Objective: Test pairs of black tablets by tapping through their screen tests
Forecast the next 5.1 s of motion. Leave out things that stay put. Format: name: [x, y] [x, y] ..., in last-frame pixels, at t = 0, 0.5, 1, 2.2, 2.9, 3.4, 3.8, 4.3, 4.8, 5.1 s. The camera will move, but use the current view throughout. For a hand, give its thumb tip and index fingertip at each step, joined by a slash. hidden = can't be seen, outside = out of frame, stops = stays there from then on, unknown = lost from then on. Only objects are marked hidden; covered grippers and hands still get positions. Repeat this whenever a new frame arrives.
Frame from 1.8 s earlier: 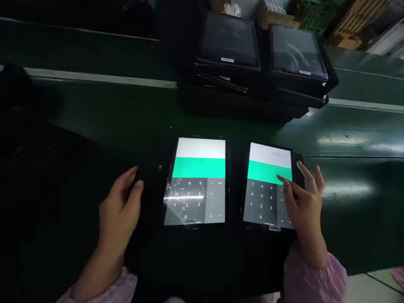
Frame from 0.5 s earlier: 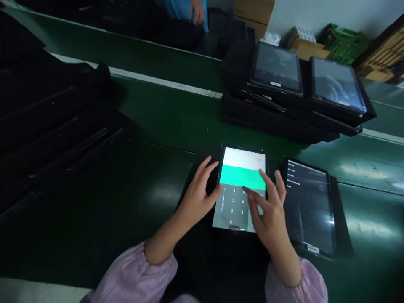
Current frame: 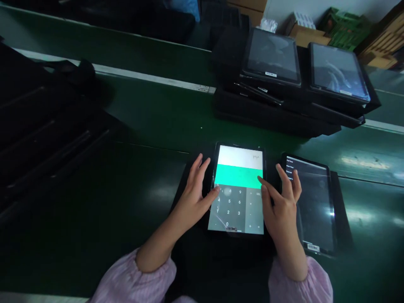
left hand: [218, 184]/[211, 157] [214, 182]/[211, 160] [213, 182]/[211, 160] [212, 181]/[211, 162] [209, 180]/[210, 163] [214, 184]/[213, 162] [216, 185]/[215, 162] [218, 185]/[215, 161] [213, 183]/[212, 162] [212, 166]/[211, 151]
right hand: [263, 188]/[256, 181] [261, 187]/[254, 181] [272, 190]/[263, 182] [269, 197]/[259, 197] [261, 184]/[255, 185] [262, 186]/[253, 185] [239, 199]/[229, 193] [258, 185]/[251, 182] [253, 185]/[246, 179] [310, 181]/[299, 175]

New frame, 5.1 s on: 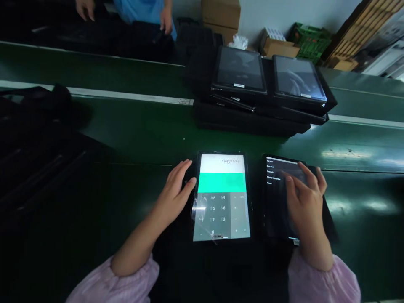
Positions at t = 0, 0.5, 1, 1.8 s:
left hand: [194, 176]/[194, 161] [198, 159]/[200, 152] [198, 159]/[198, 149] [204, 172]/[202, 152]
right hand: [287, 178]/[279, 174] [291, 175]/[283, 168] [299, 181]/[289, 177] [301, 181]/[290, 178]

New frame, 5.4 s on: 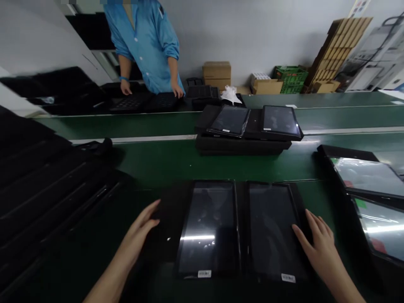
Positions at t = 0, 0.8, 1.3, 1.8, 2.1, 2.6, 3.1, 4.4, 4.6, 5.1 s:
black foam tray: [237, 229] [241, 212] stops
left hand: [160, 217]/[161, 205] [234, 187]/[237, 179] [210, 177]/[211, 171] [191, 205]/[189, 192] [199, 206]/[193, 188] [188, 198]/[184, 187] [177, 226]/[185, 214] [192, 224]/[182, 200] [191, 227]/[183, 201] [193, 235]/[188, 202]
right hand: [297, 227]/[303, 212] [285, 199]/[291, 196] [293, 204]/[295, 197] [295, 210]/[290, 209] [294, 213]/[290, 207] [292, 235]/[283, 226] [296, 238]/[287, 222] [284, 250]/[273, 244] [279, 254]/[269, 251] [272, 252]/[260, 245]

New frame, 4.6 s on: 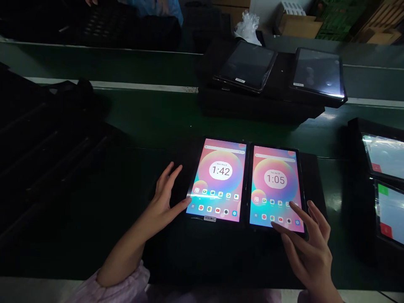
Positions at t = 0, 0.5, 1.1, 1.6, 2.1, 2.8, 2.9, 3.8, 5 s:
left hand: [190, 193]/[181, 165] [192, 199]/[187, 167] [192, 200]/[182, 165] [151, 177]/[154, 164] [155, 175]/[159, 166] [165, 176]/[165, 167] [166, 176]/[165, 167] [168, 178]/[165, 169] [172, 178]/[169, 171]
right hand: [283, 229]/[272, 225] [274, 226]/[263, 219] [275, 225]/[267, 220] [302, 192]/[294, 186] [297, 186]/[290, 180] [283, 200]/[274, 193] [276, 201]/[267, 192] [304, 195]/[296, 192] [292, 186]/[284, 178]

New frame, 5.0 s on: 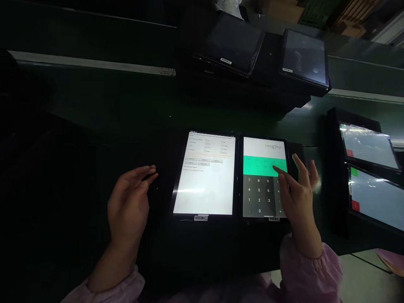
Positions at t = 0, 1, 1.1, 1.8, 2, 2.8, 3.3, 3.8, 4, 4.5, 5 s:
left hand: [151, 179]/[147, 171] [172, 179]/[163, 155] [170, 179]/[163, 156] [169, 179]/[163, 157] [169, 179]/[164, 158] [169, 178]/[165, 158] [169, 178]/[166, 159] [168, 178]/[166, 159] [168, 179]/[167, 159] [170, 178]/[169, 160] [185, 189]/[177, 160]
right hand: [282, 176]/[274, 168] [214, 225]/[203, 221] [215, 224]/[203, 220] [212, 208]/[203, 195] [225, 199]/[219, 193] [217, 200]/[211, 193] [215, 200]/[210, 192] [212, 202]/[206, 188] [219, 198]/[214, 188] [216, 208]/[210, 208] [223, 208]/[214, 207]

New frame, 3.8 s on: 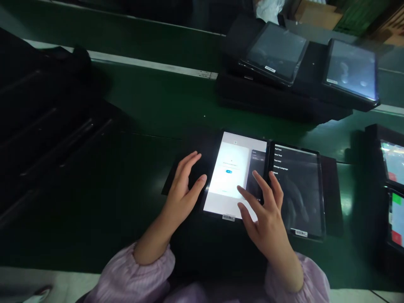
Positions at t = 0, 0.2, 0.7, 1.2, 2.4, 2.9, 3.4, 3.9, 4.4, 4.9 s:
left hand: [204, 173]/[202, 155] [204, 174]/[202, 155] [205, 174]/[203, 156] [215, 186]/[210, 157] [208, 190]/[207, 157] [187, 167]/[181, 150] [187, 169]/[182, 154] [185, 170]/[185, 158] [183, 171]/[183, 163] [186, 171]/[188, 165]
right hand: [241, 202]/[237, 189] [248, 200]/[244, 189] [246, 209]/[239, 209] [252, 210]/[243, 208] [262, 205]/[253, 201] [256, 180]/[250, 169] [268, 181]/[261, 180] [268, 189]/[260, 193] [266, 185]/[258, 182] [261, 179]/[255, 173]

